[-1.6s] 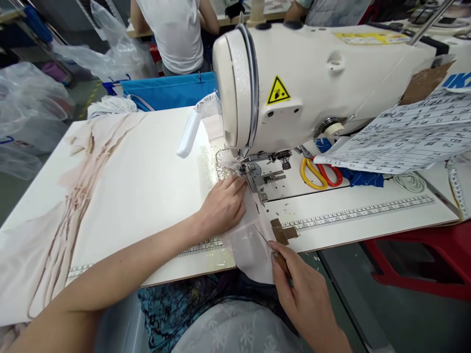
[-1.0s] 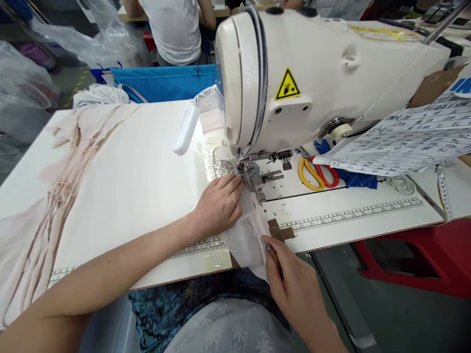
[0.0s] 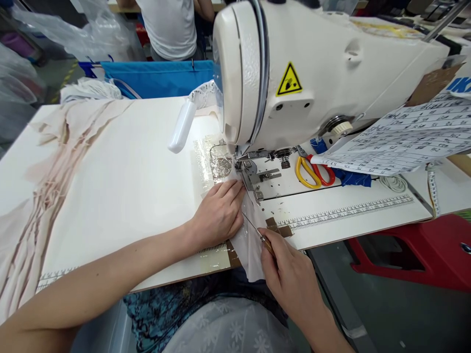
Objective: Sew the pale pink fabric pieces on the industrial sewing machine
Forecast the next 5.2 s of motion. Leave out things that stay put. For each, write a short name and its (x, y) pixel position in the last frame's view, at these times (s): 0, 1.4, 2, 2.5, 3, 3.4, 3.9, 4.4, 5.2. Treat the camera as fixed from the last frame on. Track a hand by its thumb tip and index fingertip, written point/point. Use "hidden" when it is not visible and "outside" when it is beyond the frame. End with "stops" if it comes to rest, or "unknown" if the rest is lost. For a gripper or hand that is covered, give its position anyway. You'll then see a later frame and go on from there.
wooden-handled awl: (266, 242) (264, 232) (284, 227) (284, 227) (282, 226) (261, 223) (247, 213) (243, 206) (238, 214)
pale pink fabric piece: (248, 227) (237, 202) (228, 181) (223, 173) (220, 167) (217, 162) (217, 156) (215, 151) (207, 152)
left hand: (240, 208)/(247, 189) (241, 205)/(245, 189) (242, 207)/(245, 191) (245, 208)/(246, 191) (244, 206)/(245, 188) (241, 198)/(242, 182) (236, 195)/(240, 182) (232, 189)/(237, 177) (17, 256)/(28, 245)
right hand: (267, 246)/(256, 233) (265, 236)/(256, 224) (281, 232)/(273, 222) (280, 232)/(273, 223) (279, 232)/(278, 216) (257, 227)/(249, 217) (244, 211)/(239, 204) (241, 204)/(238, 197) unknown

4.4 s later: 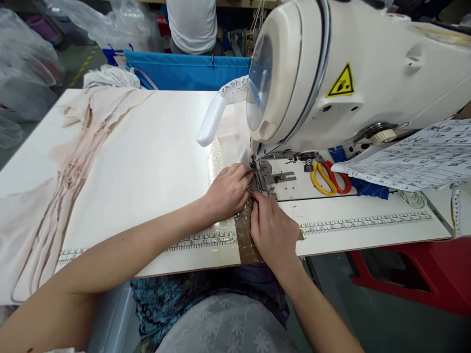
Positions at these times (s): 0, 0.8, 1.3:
wooden-handled awl: (258, 205) (255, 212) (252, 218)
pale pink fabric piece: hidden (22, 222) (14, 239)
left hand: (247, 187)/(253, 175) (44, 230)/(52, 220) (41, 238)/(63, 232)

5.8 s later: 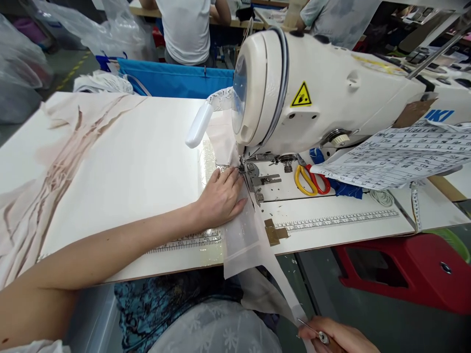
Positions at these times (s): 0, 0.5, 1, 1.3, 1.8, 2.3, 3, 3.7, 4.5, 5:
wooden-handled awl: hidden hidden (301, 299) (293, 281) (281, 255) (271, 245) (272, 265) (268, 265) (273, 269) (278, 284)
pale pink fabric piece: (249, 240) (248, 233) (250, 221) (249, 211) (248, 200) (246, 199) (247, 204) (246, 211) (247, 209) (243, 205)
left hand: (246, 198)/(243, 178) (246, 207)/(246, 189) (249, 208)/(246, 190) (251, 209)/(246, 189) (244, 202)/(245, 190) (236, 186)/(241, 183) (236, 187)/(240, 179) (242, 200)/(245, 188) (242, 194)/(242, 186) (240, 176)/(241, 181)

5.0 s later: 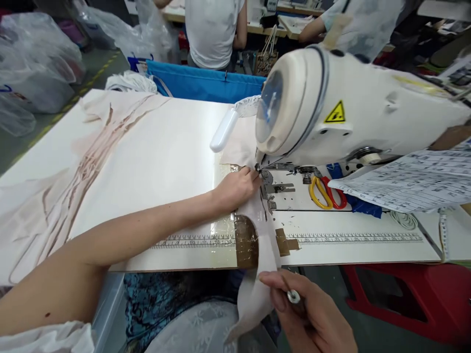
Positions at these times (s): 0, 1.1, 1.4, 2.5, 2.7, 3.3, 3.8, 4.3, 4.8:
wooden-handled awl: (293, 296) (270, 201) (270, 202) (283, 287) (282, 290) (291, 285) (290, 272) (291, 249) (287, 235)
pale pink fabric piece: (258, 211) (254, 196) (256, 197) (263, 214) (262, 217) (263, 218) (265, 219) (265, 215) (265, 210)
left hand: (254, 181)/(255, 186) (258, 179)/(253, 182) (254, 181)/(255, 181) (254, 190)/(256, 191) (256, 195)/(258, 191) (252, 200)/(260, 191) (248, 196)/(258, 188) (252, 189)/(259, 188) (249, 188)/(257, 186)
right hand: (276, 287)/(261, 269) (274, 210)/(268, 200) (274, 209)/(268, 199) (283, 290)/(272, 277) (280, 298)/(268, 285) (282, 290)/(272, 282) (277, 280)/(268, 274) (283, 253)/(273, 243) (281, 239)/(271, 231)

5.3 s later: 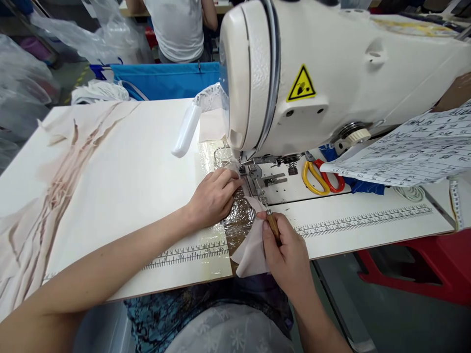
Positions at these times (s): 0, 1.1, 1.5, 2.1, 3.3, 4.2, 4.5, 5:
wooden-handled awl: (270, 217) (243, 238) (265, 209) (259, 201) (255, 198) (277, 262) (274, 257) (271, 249)
pale pink fabric piece: (252, 208) (229, 229) (243, 221) (244, 215) (243, 218) (250, 245) (249, 243) (251, 241)
left hand: (234, 189)/(244, 184) (240, 183)/(240, 187) (237, 176)/(239, 182) (236, 175)/(240, 181) (234, 177)/(238, 183) (242, 205)/(251, 189) (242, 203)/(250, 186) (245, 209)/(251, 191)
right hand: (267, 223)/(257, 219) (245, 245)/(231, 233) (265, 216)/(260, 205) (264, 207)/(257, 198) (259, 204)/(254, 195) (280, 269)/(268, 254) (277, 264)/(266, 249) (275, 256)/(264, 244)

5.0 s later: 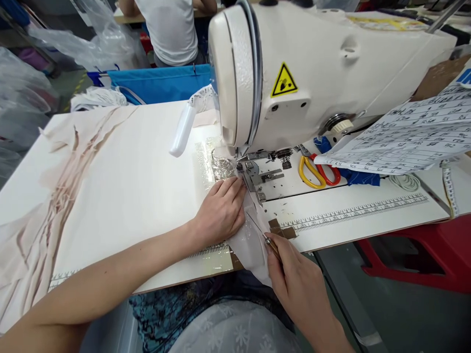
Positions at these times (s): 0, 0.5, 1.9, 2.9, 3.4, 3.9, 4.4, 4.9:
wooden-handled awl: (269, 242) (265, 235) (255, 226) (284, 228) (284, 227) (279, 226) (253, 224) (248, 215)
pale pink fabric piece: (249, 235) (249, 230) (237, 202) (225, 178) (223, 171) (221, 164) (218, 161) (217, 158)
right hand: (273, 248)/(263, 237) (271, 242)/(261, 231) (260, 233)/(253, 225) (279, 234)/(273, 227) (279, 235)/(272, 226) (274, 232)/(273, 217) (248, 220)/(240, 212) (244, 212)/(240, 206)

